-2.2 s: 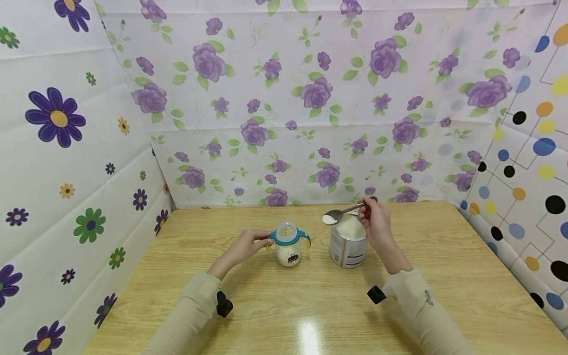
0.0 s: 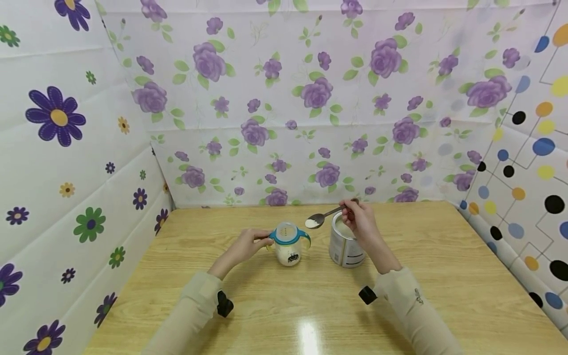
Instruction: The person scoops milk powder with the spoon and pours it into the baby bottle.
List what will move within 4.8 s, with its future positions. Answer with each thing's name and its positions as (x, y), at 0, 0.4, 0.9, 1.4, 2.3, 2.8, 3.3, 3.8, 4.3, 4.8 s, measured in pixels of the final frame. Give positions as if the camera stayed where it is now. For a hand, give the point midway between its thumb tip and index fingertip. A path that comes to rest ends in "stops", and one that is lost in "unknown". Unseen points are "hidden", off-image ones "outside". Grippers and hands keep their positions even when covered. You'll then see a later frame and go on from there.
metal spoon: (328, 214) (326, 215) (322, 215) (317, 214) (308, 216) (305, 220) (304, 221) (304, 221) (307, 218) (309, 216)
right hand: (338, 202) (335, 203) (330, 204) (325, 204) (314, 209) (310, 214) (308, 217) (310, 216) (313, 211) (318, 208)

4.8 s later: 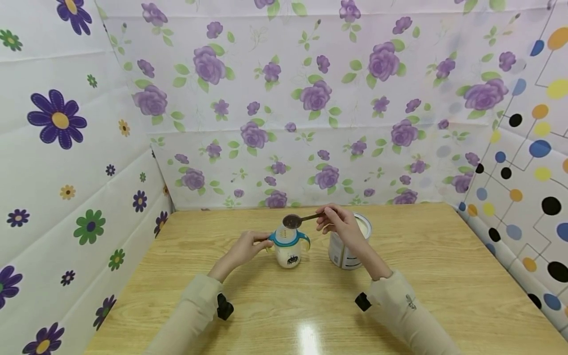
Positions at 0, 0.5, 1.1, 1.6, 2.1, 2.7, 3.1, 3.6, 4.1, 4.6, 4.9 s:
metal spoon: (309, 218) (311, 218) (319, 216) (326, 216) (333, 216) (340, 216) (344, 216) (354, 216) (356, 217) stops
right hand: (317, 209) (320, 208) (330, 205) (336, 205) (344, 207) (352, 206) (356, 206) (366, 207) (368, 208) stops

